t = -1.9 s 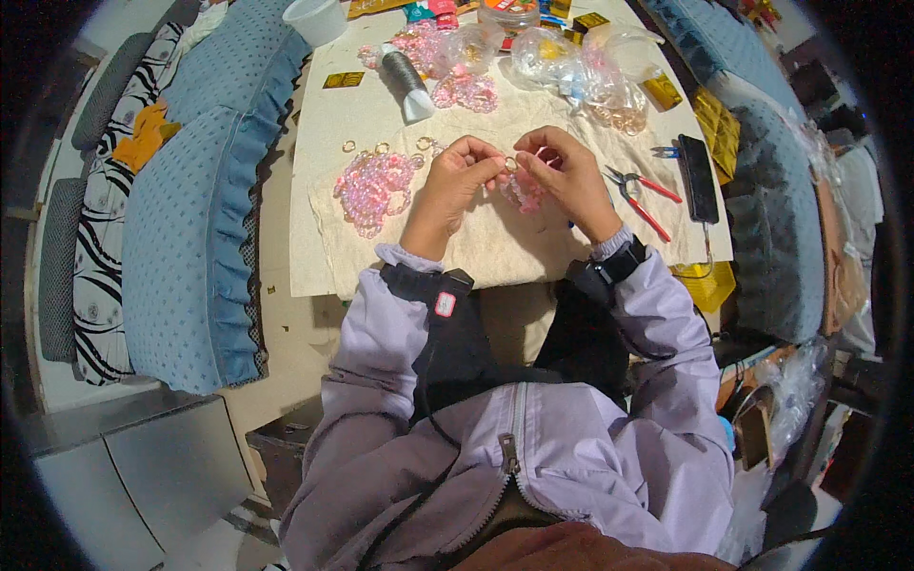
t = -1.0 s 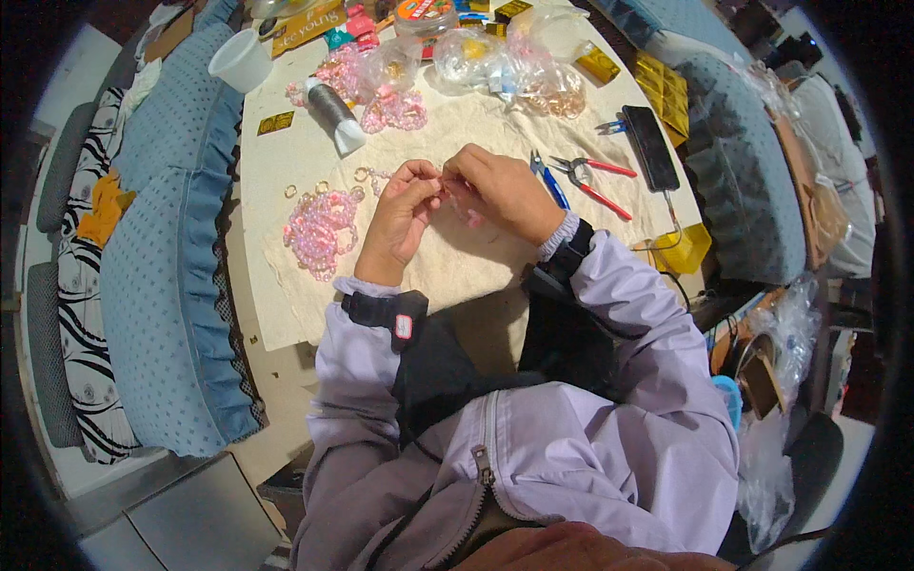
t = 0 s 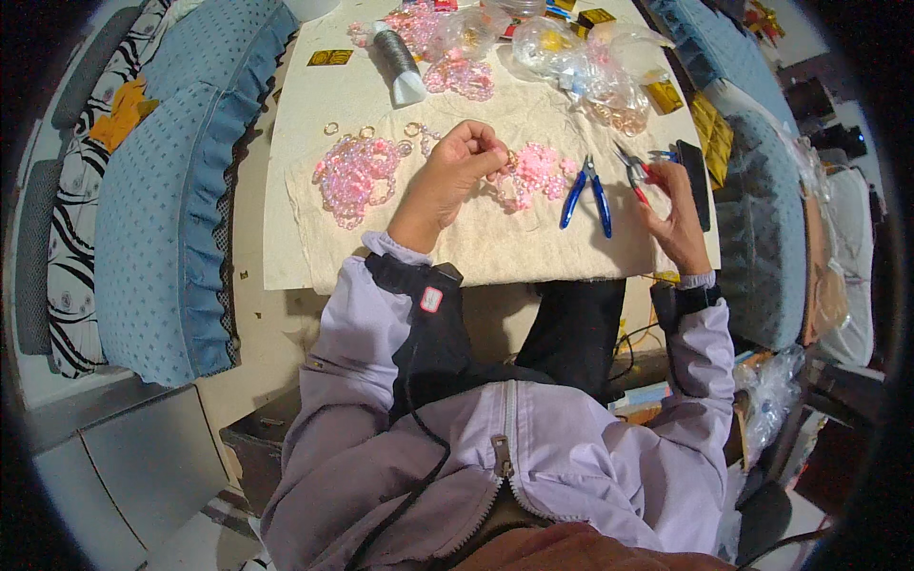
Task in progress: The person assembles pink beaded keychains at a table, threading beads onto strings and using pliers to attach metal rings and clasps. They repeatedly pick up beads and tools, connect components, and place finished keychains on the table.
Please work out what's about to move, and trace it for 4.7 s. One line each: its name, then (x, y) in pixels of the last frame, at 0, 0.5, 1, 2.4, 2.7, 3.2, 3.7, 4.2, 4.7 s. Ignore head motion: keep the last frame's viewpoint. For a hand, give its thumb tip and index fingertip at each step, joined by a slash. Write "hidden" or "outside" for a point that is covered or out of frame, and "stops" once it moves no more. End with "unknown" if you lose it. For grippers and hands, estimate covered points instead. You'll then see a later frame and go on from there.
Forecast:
red-handled pliers: (637, 174) (559, 173) (559, 175) (557, 179) (558, 179) (622, 172) (645, 194) stops
pink beaded keychain loop with gold ring: (507, 177) (508, 177) (509, 181) (512, 184) (509, 186) (505, 181) (512, 178) (522, 181) (523, 163)
left hand: (503, 154)/(496, 140) (506, 155)/(499, 142) (507, 159)/(501, 146) (511, 161)/(502, 151) (506, 162)/(494, 151) (501, 156)/(489, 145) (512, 170)/(502, 152) (513, 166)/(503, 145) (507, 159)/(512, 143)
right hand: (638, 202)/(650, 168) (574, 200)/(578, 147) (577, 201)/(568, 150) (578, 206)/(572, 159) (573, 205)/(567, 156) (627, 191)/(632, 156) (549, 169)/(539, 147) (530, 166)/(531, 157) (536, 152)/(540, 130)

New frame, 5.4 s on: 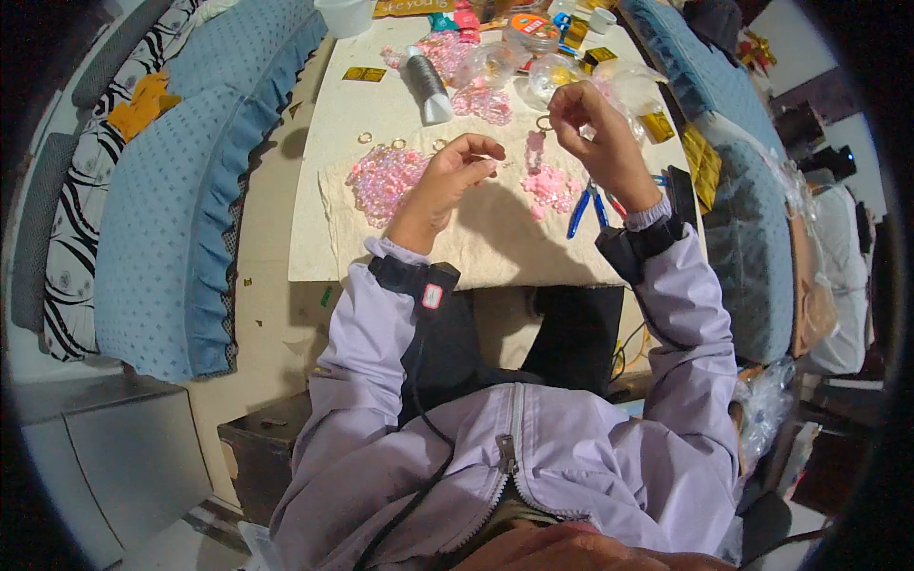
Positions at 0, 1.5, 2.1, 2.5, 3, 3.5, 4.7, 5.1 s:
pink beaded keychain loop with gold ring: (536, 144) (516, 138) (515, 137) (519, 137) (525, 141) (527, 137) (520, 119) (499, 111)
left hand: (490, 166)/(497, 151) (511, 154)/(507, 140) (497, 155)/(496, 129) (517, 154)/(508, 139) (531, 168)/(516, 154) (519, 167)/(508, 146) (408, 147)/(411, 137) (393, 149)/(397, 138)
right hand: (552, 122)/(556, 107) (528, 114)/(529, 95) (531, 111)/(531, 88) (532, 112)/(530, 91) (532, 116)/(537, 94) (541, 110)/(543, 93) (531, 98)/(533, 84) (514, 81)/(513, 70)

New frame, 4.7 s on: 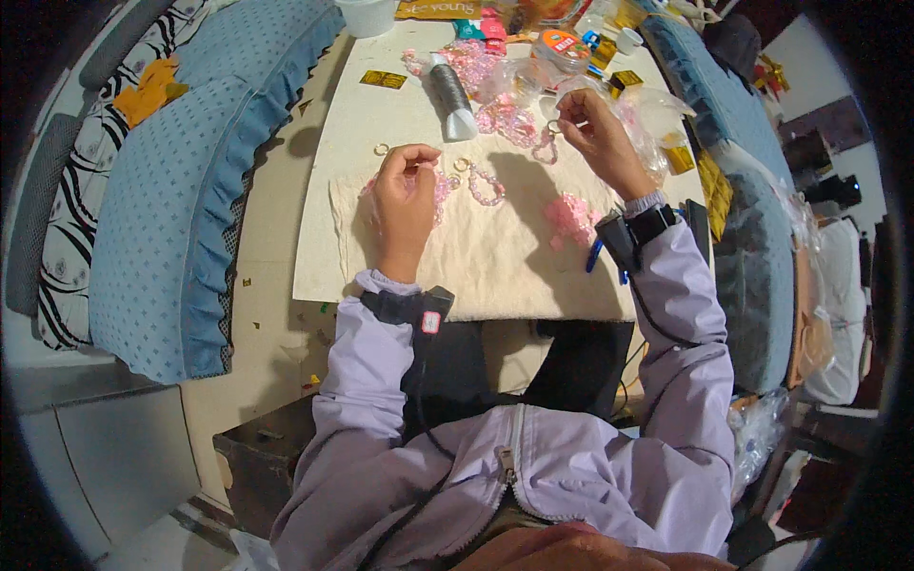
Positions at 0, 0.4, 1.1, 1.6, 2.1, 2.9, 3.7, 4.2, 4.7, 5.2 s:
pink beaded keychain loop with gold ring: (547, 144) (524, 132) (521, 139) stops
pink beaded keychain loop with gold ring: (483, 183) (483, 183) (505, 203) (538, 235) (542, 242) (536, 234) stops
small pink flower charm: hidden hidden hidden hidden hidden hidden hidden hidden (574, 232) (539, 248)
left hand: (429, 165)/(432, 154) (413, 166)/(419, 155) (413, 172)/(421, 162) (484, 188)/(489, 186) (506, 206)/(513, 207) (502, 196)/(515, 189) (512, 221)/(502, 217) (512, 216)/(508, 212) (509, 231)/(509, 227) (537, 248)/(532, 241)
right hand: (560, 122)/(563, 108) (541, 101)/(542, 89) (505, 193)/(512, 186) (510, 205)/(506, 207) (528, 225)/(523, 222) (591, 241)/(594, 232) (591, 246)/(591, 238) (606, 247)/(605, 238) (580, 242)/(585, 229) (537, 256)/(540, 237)

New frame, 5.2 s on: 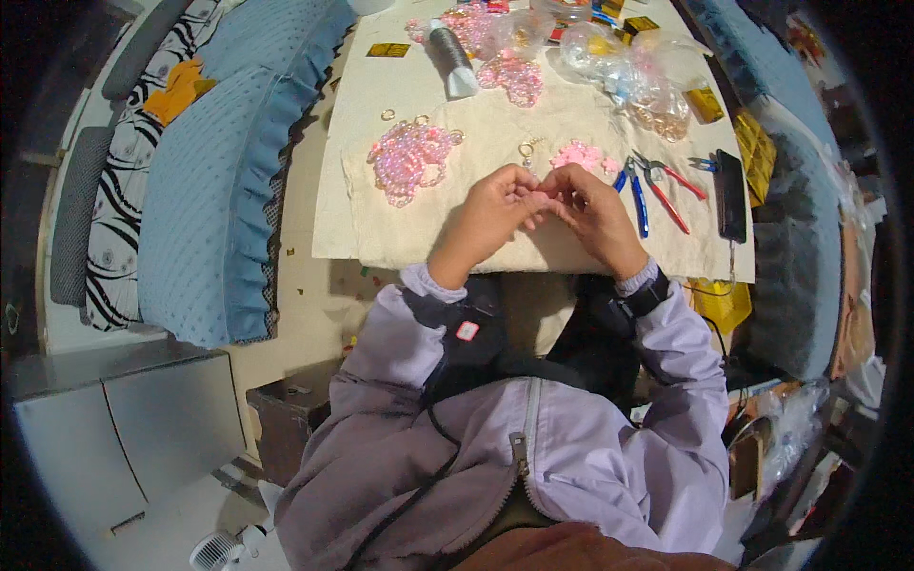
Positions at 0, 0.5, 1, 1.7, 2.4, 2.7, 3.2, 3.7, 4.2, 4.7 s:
small pink flower charm: (547, 198) (512, 138) (512, 143) (507, 155) (534, 189) (525, 186) (521, 187) (525, 190) stops
left hand: (544, 198)/(541, 193) (511, 134)/(514, 129) (507, 138)/(509, 133) (502, 148)/(510, 143) (522, 174)/(528, 177) (526, 184)/(528, 187) (517, 177)/(526, 171) stops
right hand: (545, 207)/(547, 187) (546, 139)/(544, 134) (545, 133)/(547, 131) (537, 145)/(532, 141) (547, 183)/(536, 164) (543, 193)/(542, 179) (544, 179)/(540, 180) stops

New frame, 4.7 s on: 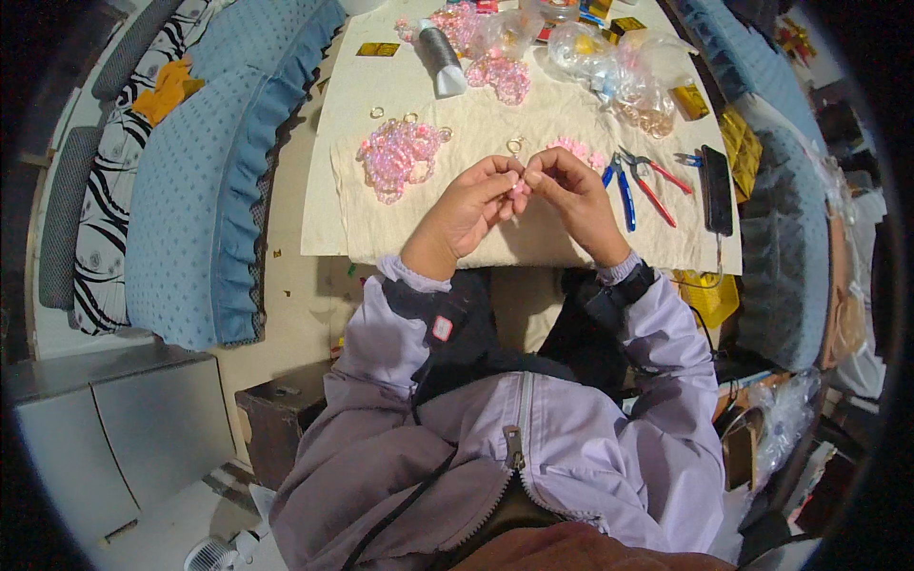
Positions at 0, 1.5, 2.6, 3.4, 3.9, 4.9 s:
pink beaded keychain loop with gold ring: (514, 150) (514, 150) (514, 150) (517, 179) (512, 168) (529, 156)
small pink flower charm: (520, 187) (517, 180) (508, 155) (495, 159) (499, 163) hidden
left hand: (510, 174)/(519, 171) (510, 164)/(515, 161) (507, 148)/(515, 145) (491, 145)/(488, 136) (495, 144)/(495, 137) (521, 144)/(527, 131)
right hand: (531, 173)/(528, 173) (524, 165)/(527, 161) (518, 148)/(519, 138) (522, 146)/(521, 136) (519, 140)/(524, 132) (541, 132)/(547, 121)

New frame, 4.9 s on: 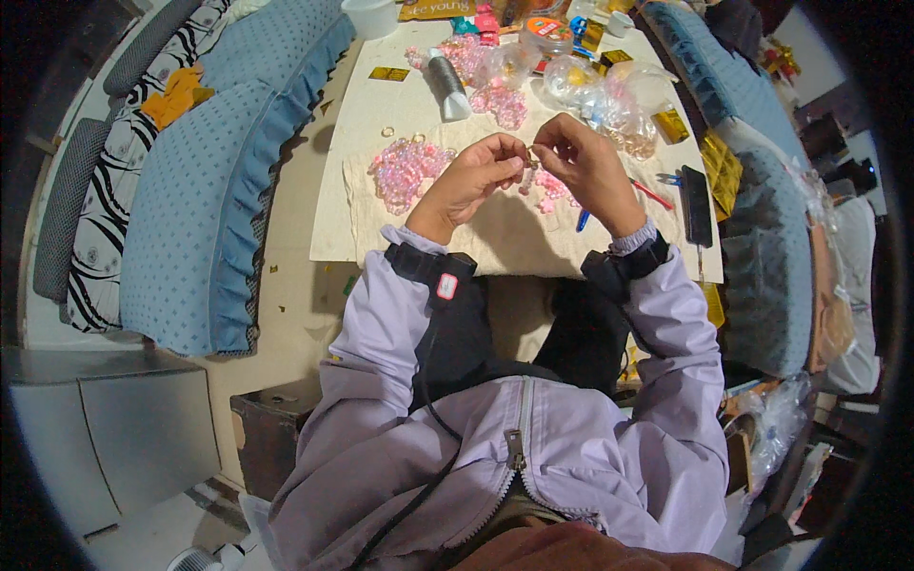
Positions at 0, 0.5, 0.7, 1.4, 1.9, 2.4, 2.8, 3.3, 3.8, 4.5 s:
red-handled pliers: (651, 196) (651, 196) (651, 196) (651, 196) (651, 196) (651, 196) (651, 196) (651, 196) (643, 181) (577, 175)
pink beaded keychain loop with gold ring: (528, 171) (525, 174) (519, 178) (524, 180) (525, 176) (530, 169) (553, 165) (531, 166) (534, 168) (540, 181)
left hand: (520, 163)/(525, 151) (526, 158)/(540, 144) (523, 150)/(542, 142) (534, 167)/(541, 160) (525, 171)/(530, 170) (519, 177)/(523, 179) (517, 176)/(523, 178) (515, 172)/(518, 174) (519, 173)/(521, 177) (528, 178)/(531, 183)
right hand: (538, 151)/(543, 142) (544, 150)/(554, 141) (547, 146)/(553, 138) (549, 150)/(555, 147) (539, 155)/(540, 154) (533, 181)/(533, 169) (535, 188)/(532, 172) (605, 188)/(618, 158) (642, 204)/(656, 179) (595, 218)/(581, 170)

